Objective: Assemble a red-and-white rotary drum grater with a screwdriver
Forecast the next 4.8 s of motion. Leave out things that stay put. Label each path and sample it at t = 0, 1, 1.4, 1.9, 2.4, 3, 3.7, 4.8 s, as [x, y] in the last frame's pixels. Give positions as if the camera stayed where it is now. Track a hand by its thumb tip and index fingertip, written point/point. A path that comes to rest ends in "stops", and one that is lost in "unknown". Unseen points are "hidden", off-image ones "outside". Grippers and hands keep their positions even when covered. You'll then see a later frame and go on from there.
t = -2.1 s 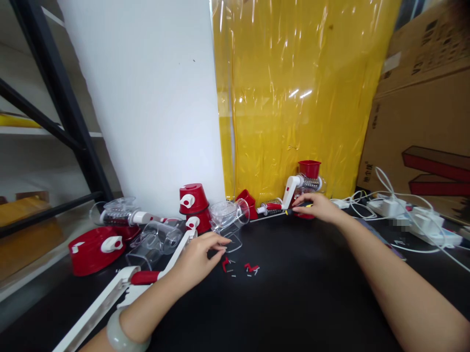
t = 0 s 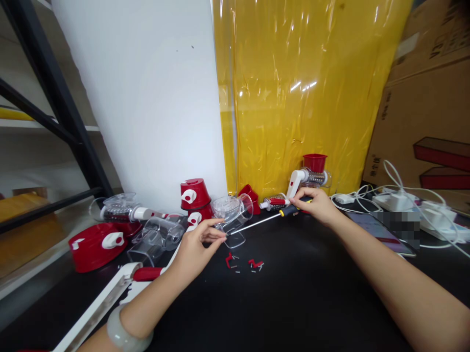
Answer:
black-and-yellow screwdriver: [276, 215] [276, 214] [276, 215] [275, 216] [275, 216] [278, 213] [301, 184] [294, 204]
clear plastic grater housing: [232, 217] [232, 217] [232, 217] [232, 217] [232, 217] [232, 217] [223, 210] [215, 219]
small silver screw: [228, 235] [228, 234] [227, 234] [228, 235] [229, 235] [232, 233] [242, 191] hidden
left hand: [224, 238]/[223, 223] [224, 236]/[221, 222] [223, 236]/[221, 222] [223, 237]/[222, 223] [225, 239]/[223, 222] [213, 223]/[203, 209] [223, 227]/[214, 202] [205, 232]/[215, 214]
right hand: [289, 200]/[295, 205] [289, 200]/[295, 204] [288, 201]/[294, 204] [287, 202]/[292, 206] [287, 202]/[292, 206] [292, 198]/[298, 204] [320, 173]/[327, 178] [314, 197]/[319, 201]

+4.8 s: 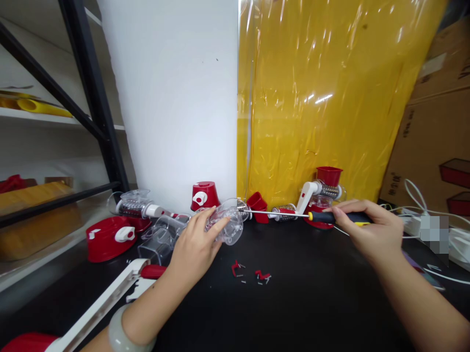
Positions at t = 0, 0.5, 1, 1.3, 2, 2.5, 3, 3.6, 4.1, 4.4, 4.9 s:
black-and-yellow screwdriver: [309, 216] [309, 217] [304, 218] [299, 216] stops
left hand: [216, 234]/[227, 218] [217, 235]/[229, 219] [217, 236]/[230, 221] [216, 235]/[229, 221] [216, 238]/[231, 223] [215, 238]/[231, 223] [215, 238]/[231, 223] [217, 241]/[234, 226] stops
right hand: [331, 211]/[337, 215] [330, 212]/[337, 218] [329, 213]/[332, 217] [331, 216]/[328, 201] [330, 207]/[324, 200] [326, 204]/[324, 200] [329, 204]/[322, 200] [334, 205]/[333, 195] [329, 206]/[326, 199] [333, 209]/[331, 197] [332, 206]/[332, 197]

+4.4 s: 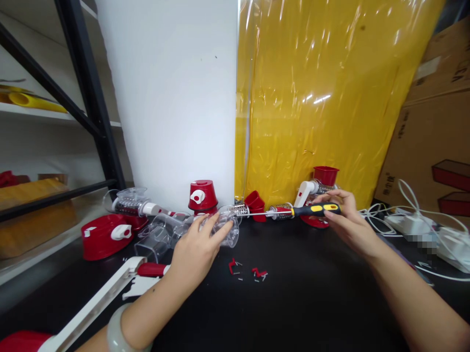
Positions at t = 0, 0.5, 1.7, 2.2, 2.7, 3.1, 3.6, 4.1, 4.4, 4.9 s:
black-and-yellow screwdriver: [292, 211] [294, 212] [293, 212] [292, 213] [292, 215] [291, 215] [290, 215] [292, 212] [309, 199] [307, 197]
clear plastic grater housing: [222, 229] [223, 230] [223, 230] [223, 231] [223, 231] [222, 231] [221, 228] [223, 227] [230, 223] [237, 235]
left hand: [213, 239]/[230, 224] [215, 240]/[231, 225] [214, 240]/[231, 225] [213, 241]/[231, 226] [214, 241]/[231, 227] [213, 240]/[230, 226] [211, 238]/[229, 225] [214, 238]/[230, 223] [221, 238]/[221, 218] [231, 253]/[223, 231]
right hand: [328, 208]/[327, 197] [328, 205]/[328, 196] [327, 206]/[326, 197] [320, 212]/[320, 204] [320, 208]/[328, 217] [317, 204]/[327, 221] [315, 202]/[319, 223] [322, 199]/[324, 220] [352, 191]/[350, 214] [351, 192]/[348, 210]

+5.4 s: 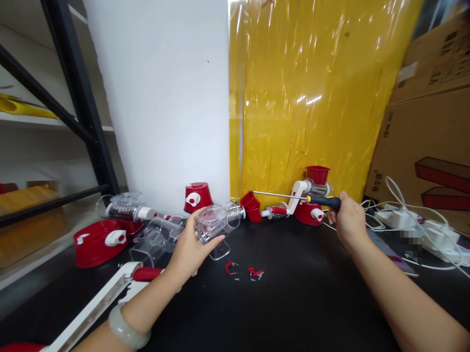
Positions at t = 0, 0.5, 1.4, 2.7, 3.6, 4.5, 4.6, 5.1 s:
black-and-yellow screwdriver: [301, 198] [302, 199] [303, 203] [286, 229] stops
left hand: [221, 235]/[205, 209] [217, 231]/[195, 204] [238, 278]/[239, 280] [231, 257]/[232, 251] [232, 252]/[230, 247] [233, 253]/[231, 246] [234, 255]/[231, 245] [232, 254]/[229, 242]
right hand: [340, 189]/[338, 207] [341, 189]/[338, 207] [342, 190]/[338, 206] [313, 206]/[314, 219] stops

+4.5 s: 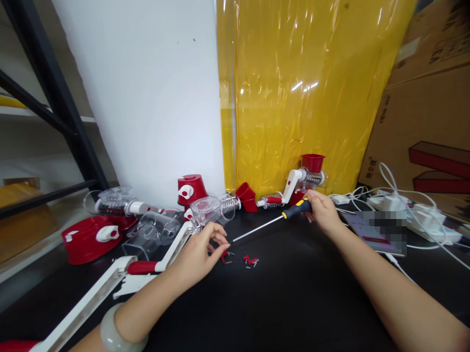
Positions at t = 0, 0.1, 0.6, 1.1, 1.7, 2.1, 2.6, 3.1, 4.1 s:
black-and-yellow screwdriver: [278, 218] [277, 218] [279, 217] [291, 204] [306, 201] [297, 202] [295, 204] [292, 207] [282, 205]
clear plastic grater housing: [211, 213] [211, 213] [211, 213] [209, 220] [213, 214] [214, 216] [215, 218] [218, 221] [214, 222]
small silver screw: [231, 242] [232, 243] [233, 241] [238, 218] [240, 214] [235, 213] [237, 215] [239, 220] [235, 220]
left hand: [226, 244]/[224, 237] [227, 245]/[224, 236] [224, 245]/[221, 234] [212, 228]/[187, 201] [207, 229]/[204, 204] [209, 229]/[206, 203] [210, 231]/[209, 204] [211, 233]/[214, 207] [210, 232]/[215, 207]
right hand: [306, 194]/[307, 207] [306, 194]/[307, 207] [307, 193]/[308, 206] [326, 183]/[322, 197] [351, 184]/[342, 194] [340, 186]/[333, 198] [337, 185]/[330, 198] [332, 185]/[326, 200] [316, 187]/[312, 187]

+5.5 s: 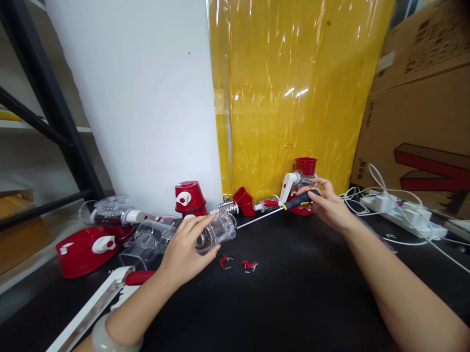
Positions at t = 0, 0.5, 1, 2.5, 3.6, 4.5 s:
black-and-yellow screwdriver: [279, 209] [279, 209] [277, 210] [278, 213] [273, 183] [273, 180]
left hand: [213, 242]/[215, 214] [212, 242]/[214, 214] [212, 243]/[215, 216] [217, 248]/[219, 220] [215, 242]/[208, 212] [214, 239]/[205, 211]
right hand: [308, 192]/[309, 184] [306, 195]/[308, 184] [302, 195]/[304, 188] [301, 194]/[298, 194] [280, 157]/[282, 143] [297, 149]/[291, 145]

